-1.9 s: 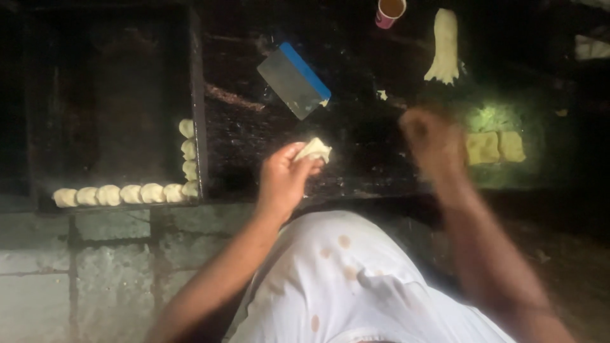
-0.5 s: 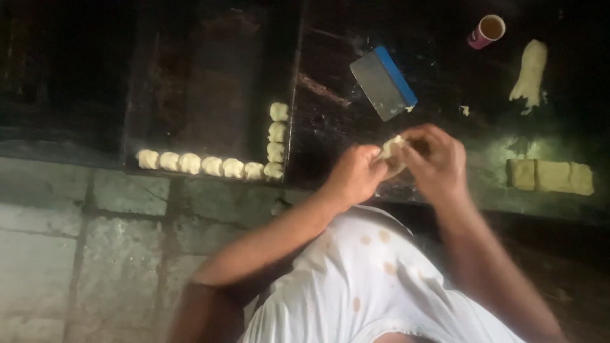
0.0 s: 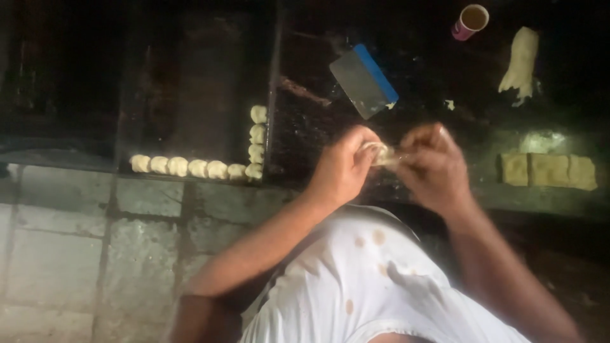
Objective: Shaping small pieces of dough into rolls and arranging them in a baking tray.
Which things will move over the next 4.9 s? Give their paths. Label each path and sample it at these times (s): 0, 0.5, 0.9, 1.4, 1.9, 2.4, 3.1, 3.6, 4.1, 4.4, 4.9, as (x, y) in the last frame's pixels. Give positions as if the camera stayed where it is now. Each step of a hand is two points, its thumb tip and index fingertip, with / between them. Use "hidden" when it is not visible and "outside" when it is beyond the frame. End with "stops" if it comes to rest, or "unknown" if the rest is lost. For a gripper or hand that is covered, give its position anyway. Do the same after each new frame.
dough piece shaped into a roll: (379, 153) (396, 153) (375, 144) (353, 146) (374, 141) (376, 151) (360, 160) (289, 151) (250, 89) (253, 90) (265, 90)
left hand: (378, 149)/(380, 143) (396, 170)/(397, 138) (385, 156)/(386, 142) (364, 155)/(363, 138) (373, 156)/(382, 139) (372, 160)/(379, 153) (302, 154)/(296, 131) (218, 150)/(216, 135) (256, 93)/(249, 75) (256, 85)/(258, 75) (252, 63)/(250, 65)
right hand: (389, 167)/(392, 160) (394, 151)/(406, 140) (387, 164)/(396, 163) (432, 110)/(432, 106) (398, 160)/(395, 153) (397, 158)/(403, 162) (382, 140)/(375, 135) (300, 149)/(291, 126) (327, 120)/(326, 110) (391, 156)/(388, 147) (536, 147)/(541, 131)

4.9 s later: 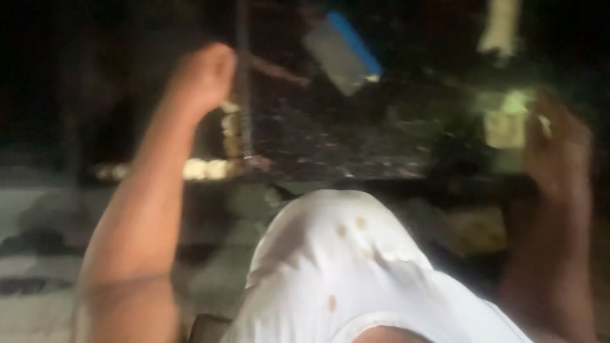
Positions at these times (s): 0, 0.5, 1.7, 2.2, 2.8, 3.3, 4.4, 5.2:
square dough piece: (503, 130) (468, 163) (354, 140) (366, 131) (379, 137) (382, 147) (361, 142) (370, 147)
long dough strip: (500, 26) (500, 26) (525, 11) (495, 47) stops
left hand: (232, 55)/(231, 58) (408, 159)/(405, 139) (356, 146)/(353, 134) (367, 144)/(364, 124) (385, 147)/(391, 138) (371, 146)/(376, 145) (361, 162)/(341, 123) (362, 158)/(358, 159)
right hand: (533, 116)/(538, 99) (482, 162)/(490, 148) (520, 45)/(524, 39) (445, 128)/(440, 125) (388, 140)/(399, 128) (387, 144)/(391, 138) (371, 143)/(364, 129) (370, 133)/(366, 125)

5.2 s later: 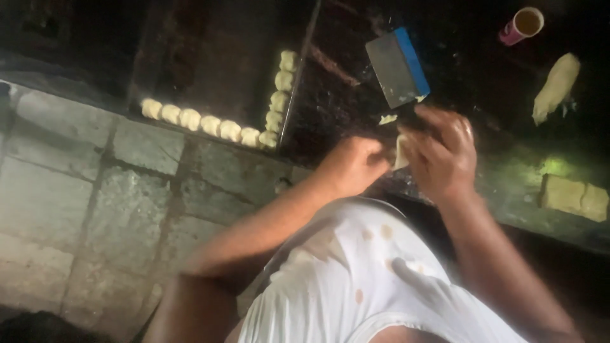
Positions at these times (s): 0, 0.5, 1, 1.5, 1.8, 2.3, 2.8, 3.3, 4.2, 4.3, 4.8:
square dough piece: (400, 152) (370, 149) (295, 130) (295, 54) (295, 52) (296, 46) (296, 41) stops
square dough piece: (562, 194) (562, 194) (562, 194) (556, 196) (552, 197) (547, 199) (431, 153) (419, 148) (394, 142) (393, 153) (385, 156)
left hand: (388, 161)/(383, 161) (343, 132)/(340, 101) (254, 117)/(254, 100) (301, 56)/(300, 53) (318, 44)/(314, 47) (334, 47)/(336, 19) (415, 150)/(426, 150) (423, 167)/(415, 152) (387, 161)/(384, 121) (386, 160)/(394, 154) (385, 159)/(375, 161)
right hand: (404, 138)/(404, 128) (407, 122)/(392, 124) (324, 130)/(319, 111) (375, 93)/(370, 77) (437, 150)/(434, 138) (554, 203)/(566, 193) (435, 168)/(440, 149) (423, 147)/(425, 124) (394, 138)/(397, 132) (398, 145)/(407, 135) (382, 142)/(380, 131)

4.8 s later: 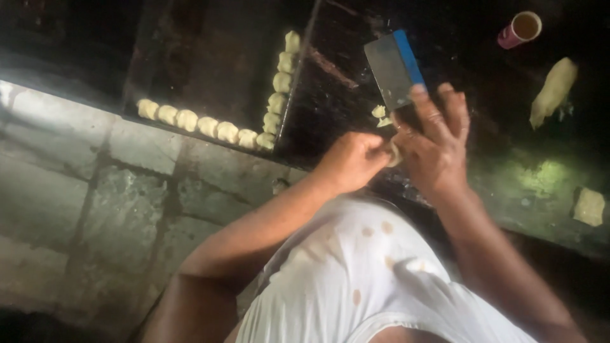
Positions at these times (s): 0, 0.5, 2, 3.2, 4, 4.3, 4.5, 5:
square dough piece: (394, 152) (357, 151) hidden (395, 24) stops
square dough piece: (589, 207) (589, 207) (589, 207) (393, 146) (434, 161) (435, 156) (434, 162) (443, 156)
long dough strip: (554, 91) (554, 91) (554, 91) (560, 67) outside stops
left hand: (392, 156)/(381, 158) (302, 110)/(300, 85) (330, 1)/outside (413, 159)/(413, 146) (452, 184)/(444, 121) (444, 157)/(459, 150) (441, 155)/(453, 161) (443, 171)/(428, 169)
right hand: (390, 139)/(389, 127) (375, 144)/(380, 140) (534, 213)/(563, 182) (524, 94)/(524, 90) (454, 160)/(449, 143) (457, 165)/(459, 160) (448, 179)/(452, 165) (457, 164)/(455, 153)

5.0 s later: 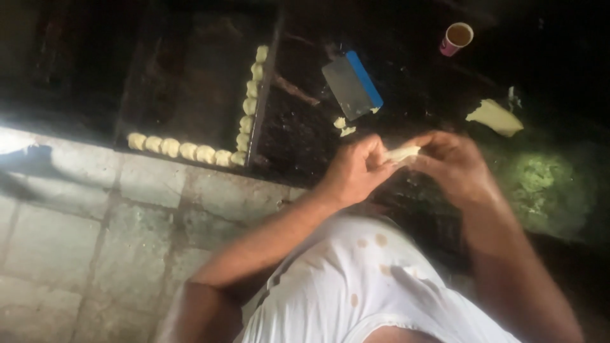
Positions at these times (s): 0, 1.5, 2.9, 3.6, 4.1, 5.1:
square dough piece: (401, 154) (358, 149) hidden (284, 32) stops
long dough strip: (496, 117) (496, 117) (496, 117) (581, 105) (444, 156) (444, 156)
dough scraper with blue handle: (352, 86) (352, 86) (352, 86) (352, 86) (352, 86) (432, 72)
left hand: (395, 166)/(382, 166) (348, 154)/(354, 139) (307, 31)/(308, 28) (331, 113)/(333, 96) (323, 143)/(327, 129) (347, 166)/(351, 154)
right hand: (409, 159)/(407, 149) (363, 150)/(355, 143) (466, 188)/(459, 164) (558, 117)/(560, 102) (480, 160)/(480, 155) (449, 86)/(470, 59)

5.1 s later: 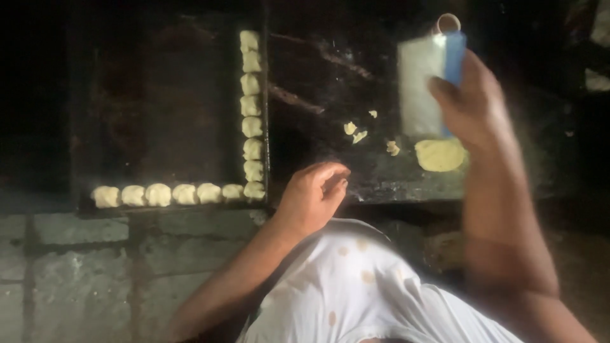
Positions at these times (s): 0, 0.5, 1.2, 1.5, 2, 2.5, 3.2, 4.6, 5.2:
dough scraper with blue handle: (432, 86) (484, 124) (501, 122) (508, 124) stops
small dough slice: hidden hidden (436, 165) (436, 165) (374, 155) (326, 159) (361, 152) (368, 161) (315, 141)
left hand: (344, 182)/(346, 169) (361, 178)/(363, 168) (349, 179)/(351, 168) (347, 182)/(348, 171) (372, 160)/(372, 150) (325, 162)/(324, 146) (368, 164)/(364, 147) (364, 162)/(372, 149) (318, 142)/(308, 126)
right hand: (431, 84)/(447, 54) (482, 131)/(491, 128) (504, 121)/(524, 106) (445, 170)/(436, 158) (395, 181)/(389, 169) (373, 136)/(384, 112) (372, 151)/(375, 127) (376, 190)/(382, 165) (363, 155)/(363, 142)

